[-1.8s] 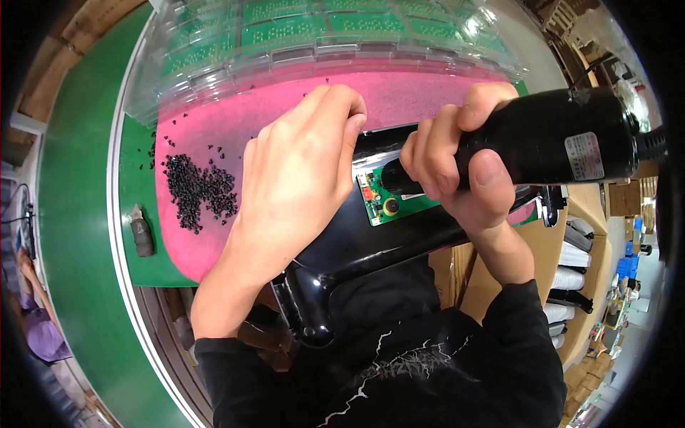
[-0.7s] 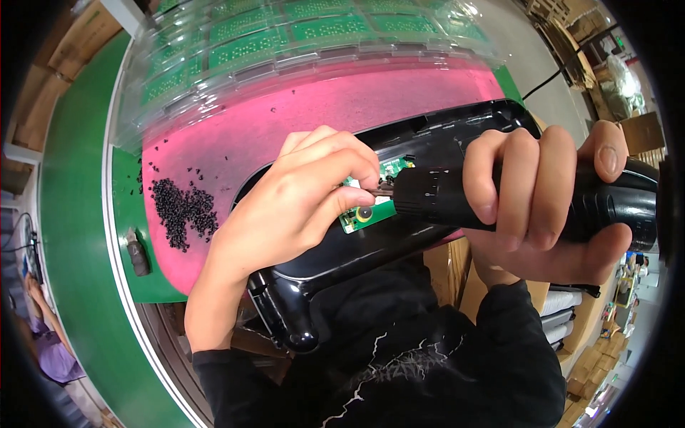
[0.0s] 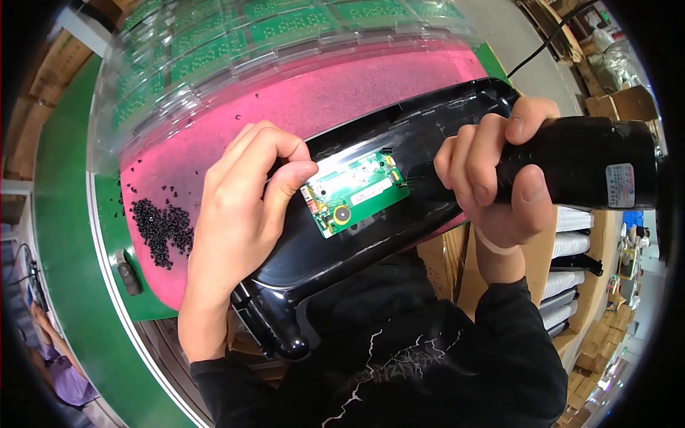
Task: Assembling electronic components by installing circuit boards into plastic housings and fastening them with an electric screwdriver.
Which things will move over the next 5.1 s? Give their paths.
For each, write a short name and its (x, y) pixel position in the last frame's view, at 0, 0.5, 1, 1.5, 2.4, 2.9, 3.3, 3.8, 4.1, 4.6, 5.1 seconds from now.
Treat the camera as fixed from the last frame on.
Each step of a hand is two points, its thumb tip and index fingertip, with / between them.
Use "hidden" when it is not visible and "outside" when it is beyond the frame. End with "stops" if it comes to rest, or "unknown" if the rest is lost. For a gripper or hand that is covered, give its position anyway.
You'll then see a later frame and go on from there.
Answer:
black electric screwdriver: (541, 164) (533, 166) (520, 182) (514, 180) (472, 161) (422, 50) (426, 54) stops
black plastic housing with circuit board: (369, 214) (369, 214) (369, 214) (369, 214) (344, 210) (372, 169) hidden hidden hidden hidden (98, 361)
black plastic housing: hidden hidden hidden hidden hidden hidden (573, 264) (560, 263) (569, 273) (647, 223) (427, 177)
left hand: (307, 166)/(293, 161) (311, 180)/(318, 160) (332, 203)/(352, 171) (327, 197)/(346, 167) (276, 168)/(269, 147) (227, 184)/(220, 178) (79, 315)/(62, 309) (65, 191)/(47, 174) (52, 175)/(38, 153) (97, 175)/(97, 144) (326, 145)/(320, 124)
right hand: (542, 177)/(515, 117) (506, 172)/(482, 112) (602, 232)/(571, 130) (546, 266)/(477, 116) (349, 260)/(366, 180) (561, 80)/(562, 40) (592, 159)/(603, 162) (553, 252)/(554, 254) (552, 253)/(548, 262) (625, 240)/(637, 244) (403, 200)/(430, 177)

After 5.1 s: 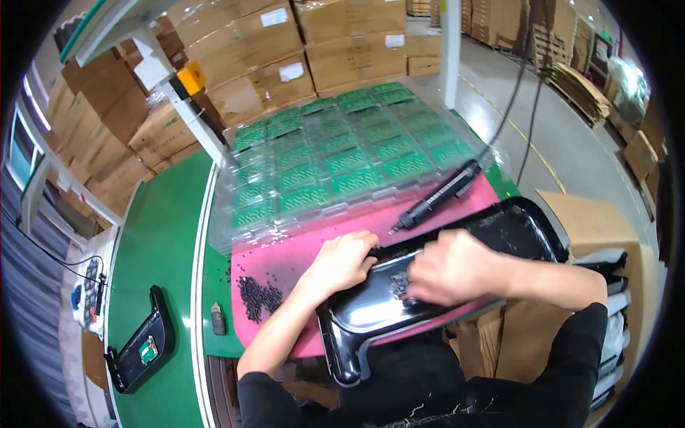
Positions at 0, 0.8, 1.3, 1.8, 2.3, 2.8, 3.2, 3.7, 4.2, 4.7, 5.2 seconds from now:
black electric screwdriver: (439, 196) (439, 196) (439, 196) (439, 196) (439, 196) (439, 196) (439, 196) (439, 196) (452, 185) (434, 169) (442, 205)
black plastic housing: (428, 276) (400, 272) (408, 273) stops
green circuit board: (358, 98) (346, 94) (357, 223) (401, 306) (405, 273) (398, 262) (396, 263) (392, 269) stops
left hand: (374, 260)/(371, 246) (361, 253)/(354, 249) (361, 244)/(375, 218) (382, 327)/(398, 315) (379, 310)/(379, 267) (371, 302)/(369, 263) (371, 300)/(370, 262) (373, 298)/(368, 263) (267, 288)/(274, 269) (268, 279)/(269, 270) (372, 254)/(374, 246)
right hand: (416, 292)/(432, 276) (379, 116)/(365, 93) (410, 260)/(397, 198) (441, 300)/(438, 293) (445, 307)/(432, 262) (432, 278)/(424, 242) (432, 278)/(422, 244) (444, 277)/(423, 230) (471, 160)/(468, 151) (446, 142)/(424, 137) (485, 162)/(446, 152)

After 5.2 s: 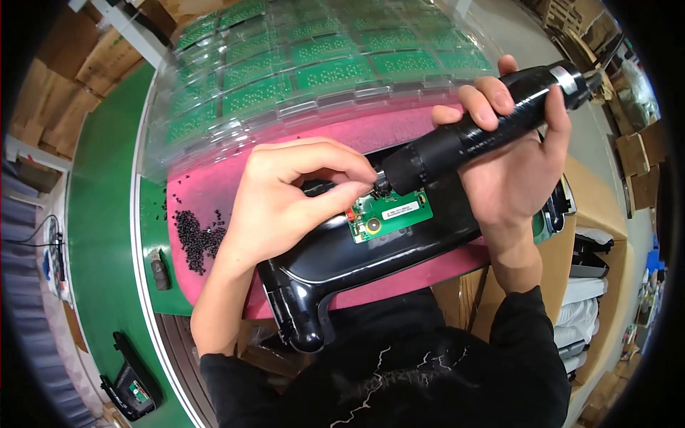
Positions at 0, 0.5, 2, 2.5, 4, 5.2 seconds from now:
black electric screwdriver: (482, 131) (503, 180) (503, 129) (494, 191) (456, 169) (437, 137)
black plastic housing: (401, 219) (401, 219) (401, 219) (401, 219) (382, 227) (387, 234)
left hand: (359, 189)/(364, 176) (369, 217)/(370, 189) (325, 230)/(359, 211) (372, 218)/(372, 198) (332, 166)/(336, 164) (337, 204)/(327, 198)
right hand: (557, 90)/(503, 53) (618, 181)/(571, 132) (482, 146)/(439, 113) (627, 225)/(574, 139) (550, 247)/(442, 121) (400, 164)/(359, 130)

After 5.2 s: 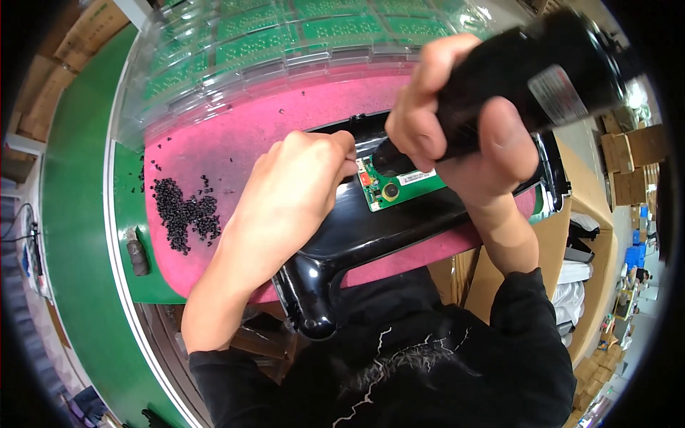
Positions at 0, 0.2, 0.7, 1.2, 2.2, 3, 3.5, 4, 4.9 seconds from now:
black electric screwdriver: (492, 96) (520, 132) (532, 166) (528, 148) (517, 160) (547, 180) (559, 176) (575, 144) (543, 123)
black plastic housing: (401, 203) (404, 199) (408, 198) (399, 198) (389, 202) (408, 186) (408, 186) (413, 183) (412, 189)
left hand: (347, 168)/(336, 162) (362, 179)/(353, 164) (389, 178)/(393, 164) (375, 133)/(361, 138) (370, 150)/(354, 148) (385, 186)/(393, 178) (390, 191)/(389, 178) (384, 216)/(389, 160) (342, 134)/(335, 106)
right hand: (503, 109)/(415, 73) (620, 155)/(539, 79) (627, 223)/(588, 125) (623, 218)/(520, 111) (535, 292)/(439, 146) (635, 256)/(616, 152) (650, 265)/(621, 144) (622, 175)/(543, 109) (579, 142)/(506, 100)

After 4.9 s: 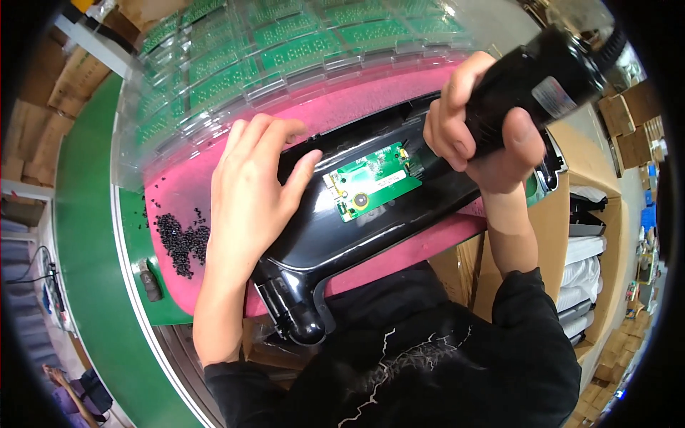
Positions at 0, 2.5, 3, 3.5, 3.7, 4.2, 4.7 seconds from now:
black electric screwdriver: (503, 102) (446, 72) stops
black plastic housing: (380, 195) (100, 340) stops
black plastic housing: hidden (626, 253) (631, 172) (416, 178) (404, 174) (393, 180) (380, 185)
green circuit board: hidden outside outside outside outside (207, 0) (214, 57)
left hand: (307, 155)/(296, 131) (230, 164)/(226, 112) (247, 145)/(251, 104) (295, 159)/(303, 136) (295, 153)/(300, 131) (280, 168)/(291, 141) (226, 135)/(228, 86)

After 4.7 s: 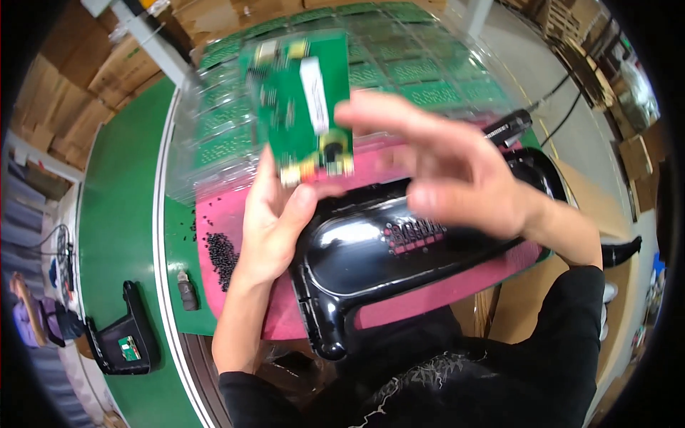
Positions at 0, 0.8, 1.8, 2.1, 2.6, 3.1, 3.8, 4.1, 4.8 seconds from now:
black electric screwdriver: (495, 133) (495, 133) (495, 133) (495, 133) (495, 133) (483, 125) (489, 145) (498, 180) (440, 200)
green circuit board: (303, 105) (433, 274) (411, 229) stops
left hand: (313, 182)/(307, 131) (388, 317)/(406, 247) (372, 265)/(375, 215) (368, 267)/(374, 213) (382, 259)/(377, 206) (260, 245)/(248, 224) (342, 219)/(344, 205) (372, 228)/(373, 215) (346, 195)/(351, 193)
right hand: (415, 203)/(345, 110) (477, 251)/(469, 244) (449, 243)/(439, 198) (446, 241)/(438, 196) (463, 242)/(450, 188) (511, 104)/(513, 87) (532, 101)/(478, 76) (578, 150)/(514, 115) (458, 200)/(435, 163)

